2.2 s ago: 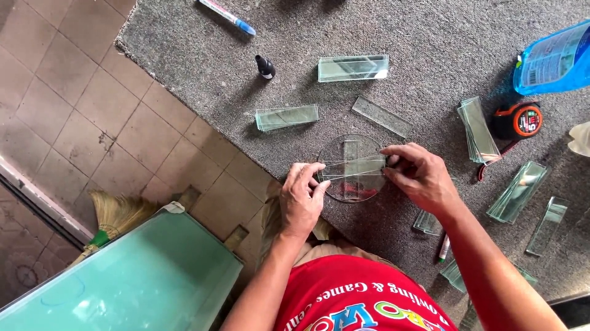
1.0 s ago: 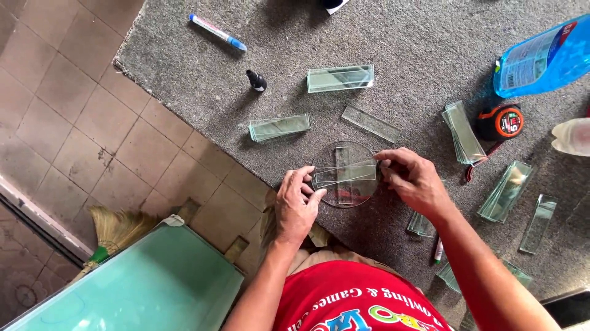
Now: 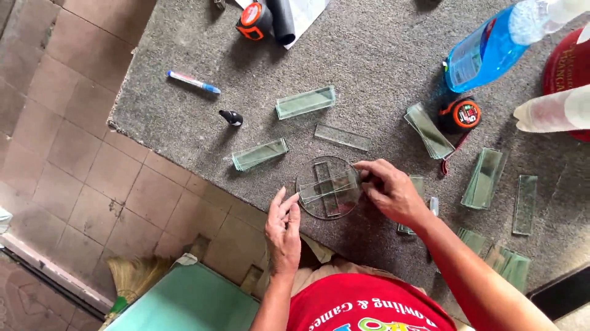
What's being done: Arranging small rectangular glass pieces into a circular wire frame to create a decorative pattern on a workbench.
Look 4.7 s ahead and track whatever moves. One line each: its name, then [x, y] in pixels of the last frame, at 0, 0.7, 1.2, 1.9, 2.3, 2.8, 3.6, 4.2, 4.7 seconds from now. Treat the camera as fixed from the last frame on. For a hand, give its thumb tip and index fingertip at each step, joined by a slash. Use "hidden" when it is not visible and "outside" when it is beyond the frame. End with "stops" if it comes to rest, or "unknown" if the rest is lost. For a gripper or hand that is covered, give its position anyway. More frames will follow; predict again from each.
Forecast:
left hand: [296, 206]/[286, 188] [284, 206]/[281, 186] [284, 207]/[282, 185] [288, 206]/[283, 188] [315, 206]/[300, 181] [314, 205]/[303, 185] [313, 204]/[301, 186] stops
right hand: [372, 190]/[354, 169] [366, 190]/[355, 170] [364, 188]/[355, 170] [364, 190]/[355, 170] [362, 189]/[355, 167] [361, 176]/[350, 164] [353, 164]/[349, 163] stops

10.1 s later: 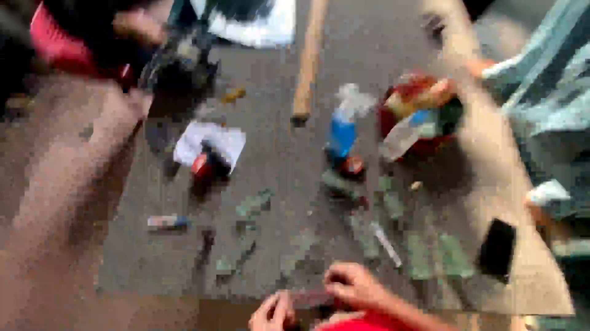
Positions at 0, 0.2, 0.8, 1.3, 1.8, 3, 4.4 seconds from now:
rectangular glass strip: [308, 298] [314, 307] [306, 264] [297, 252] stops
left hand: [286, 296]/[291, 298] [295, 315]/[290, 310] [289, 283]/[289, 280] [287, 277]/[286, 275] [287, 278]/[284, 277] [289, 280]/[281, 282] [284, 279]/[282, 281]
right hand: [327, 289]/[328, 287] [335, 294]/[335, 292] [321, 246]/[320, 244] [308, 232]/[306, 230] [305, 230]/[303, 229] [313, 230]/[305, 231] [315, 233]/[307, 231]

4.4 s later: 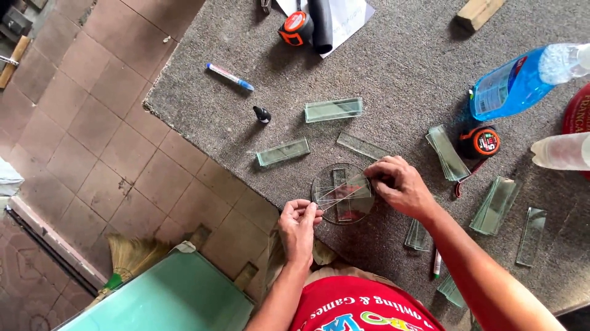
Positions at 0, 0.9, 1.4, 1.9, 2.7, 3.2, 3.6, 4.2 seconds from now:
left hand: [314, 204]/[310, 203] [314, 204]/[312, 204] [313, 207]/[308, 205] [366, 175]/[358, 169] [319, 204]/[314, 202] stops

